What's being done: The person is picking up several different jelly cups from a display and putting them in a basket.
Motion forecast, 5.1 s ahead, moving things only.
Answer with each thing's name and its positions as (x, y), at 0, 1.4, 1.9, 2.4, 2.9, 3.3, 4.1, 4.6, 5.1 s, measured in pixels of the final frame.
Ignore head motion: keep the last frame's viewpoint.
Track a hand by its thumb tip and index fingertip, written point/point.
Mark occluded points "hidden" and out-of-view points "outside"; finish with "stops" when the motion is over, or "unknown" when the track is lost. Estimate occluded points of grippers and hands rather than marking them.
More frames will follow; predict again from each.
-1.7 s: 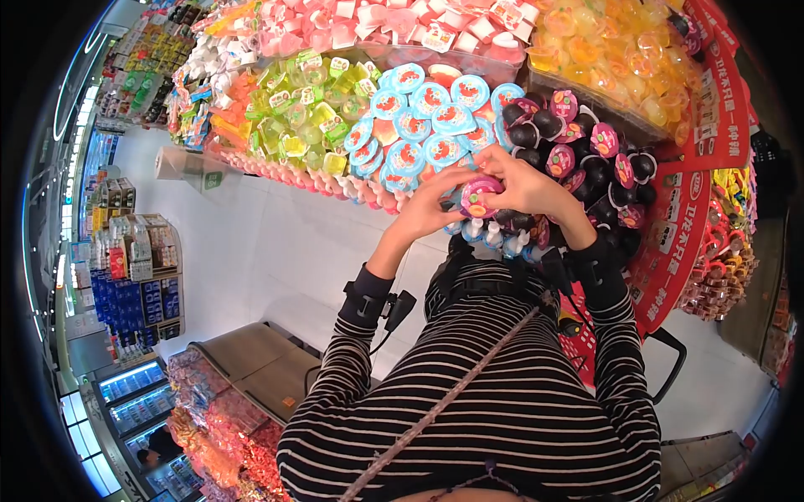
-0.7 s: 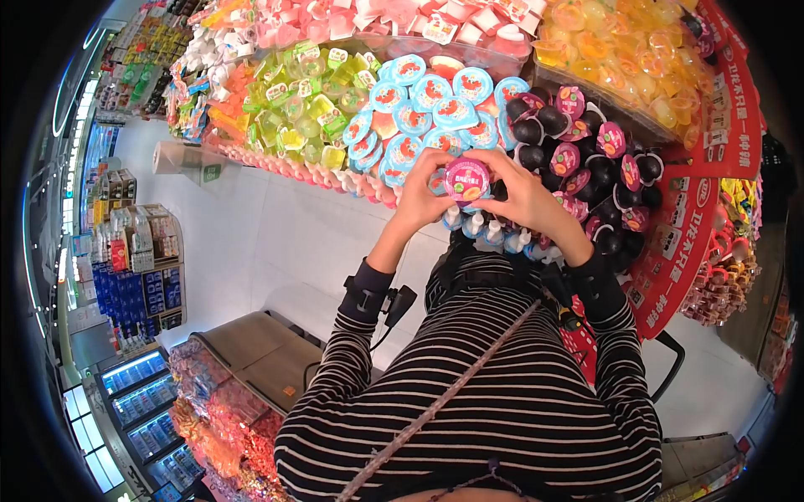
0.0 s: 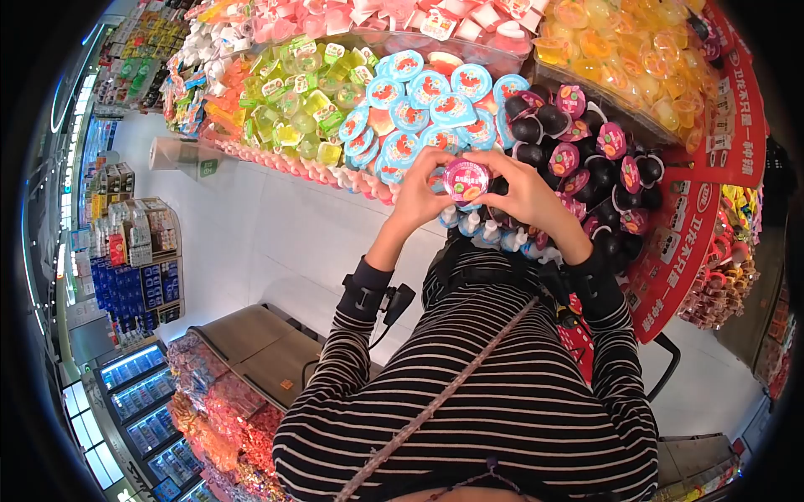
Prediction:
dark purple jelly cup with pink lid: (466, 181) (466, 180) (485, 175) (473, 159) (510, 184) (521, 187) stops
left hand: (466, 191)/(453, 160) (466, 192)/(454, 160) (477, 193)/(474, 156) (475, 177)/(470, 145) (509, 200)/(511, 168) (514, 197)/(510, 171) (483, 177)/(482, 156) stops
right hand: (478, 200)/(469, 153) (477, 199)/(470, 154) (493, 198)/(489, 149) (544, 162)/(545, 131) (550, 163)/(548, 138) (550, 162)/(549, 139) (545, 159)/(544, 137) (548, 158)/(547, 139) (591, 123)/(590, 104)

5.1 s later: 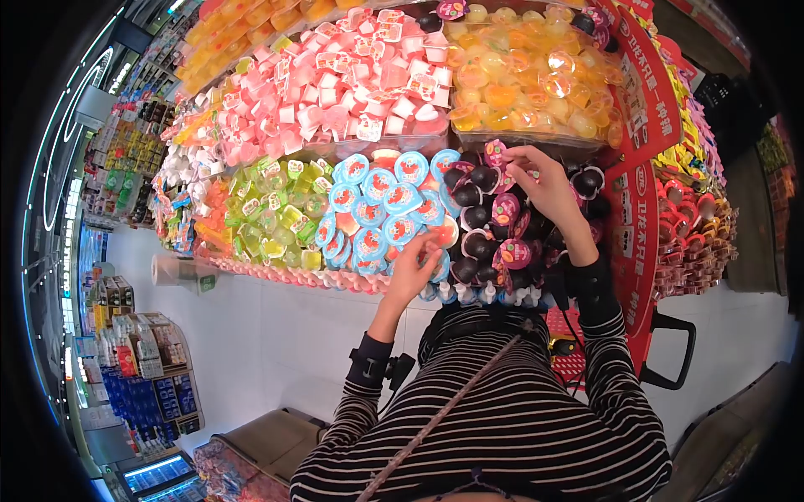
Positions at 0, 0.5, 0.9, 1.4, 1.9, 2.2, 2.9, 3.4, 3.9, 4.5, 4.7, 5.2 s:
yellow jelly cup: hidden hidden hidden (531, 62) (539, 95) (534, 98) hidden hidden hidden hidden hidden hidden
left hand: (439, 250)/(436, 232) (438, 251)/(435, 235) (434, 251)/(431, 234) (433, 250)/(430, 233) (434, 249)/(431, 231) (433, 251)/(430, 233) (433, 253)/(432, 237) (429, 251)/(426, 234) stops
right hand: (508, 171)/(502, 154) (507, 88)/(511, 72) (490, 70)/(493, 45) (518, 71)/(529, 47) (539, 100)/(547, 80) (536, 104)/(543, 79) (491, 50)/(497, 28) (462, 19)/outside (436, 23)/(427, 3) (424, 18)/(418, 11) (428, 18)/(420, 5) (436, 18)/(447, 2)

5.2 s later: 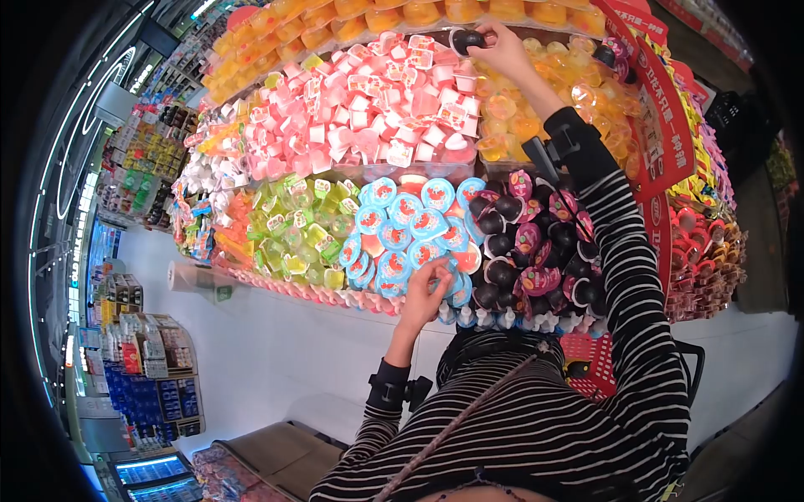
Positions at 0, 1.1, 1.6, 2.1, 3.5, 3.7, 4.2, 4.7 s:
dark purple jelly cup with pink lid: (466, 41) (465, 259) (459, 266) (461, 277) (470, 275) stops
left hand: (448, 275)/(446, 260) (463, 278)/(461, 257) (461, 273)/(456, 254) (467, 290)/(454, 258) stops
right hand: (467, 48)/(477, 32) (467, 272)/(470, 250) (465, 280)/(465, 257) (475, 292)/(468, 257) stops

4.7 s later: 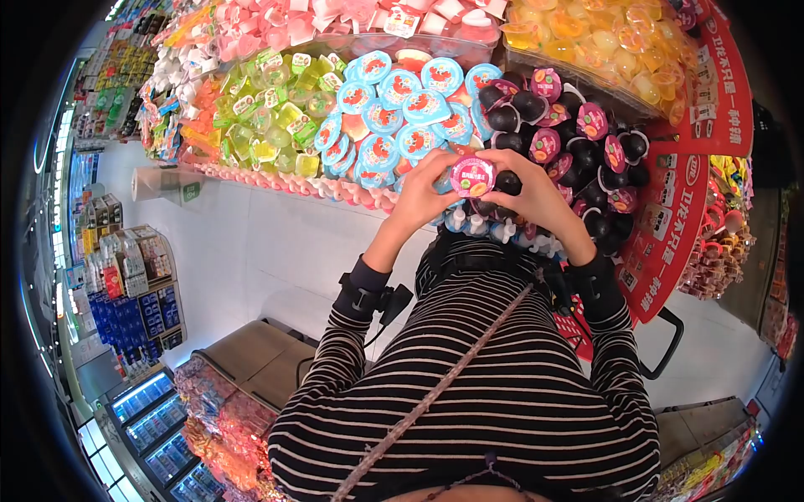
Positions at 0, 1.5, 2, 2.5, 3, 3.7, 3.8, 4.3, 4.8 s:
dark purple jelly cup with pink lid: (472, 177) (470, 178) (471, 178) (470, 178) (477, 181) (520, 153) (558, 135) (652, 134) (646, 133)
right hand: (484, 197)/(479, 151) (482, 199)/(477, 153) (483, 199)/(477, 153) (483, 199)/(476, 152) (483, 205)/(474, 148) (520, 174)/(530, 126) (550, 153)/(570, 112) (644, 134)/(668, 124) (644, 137)/(665, 126)

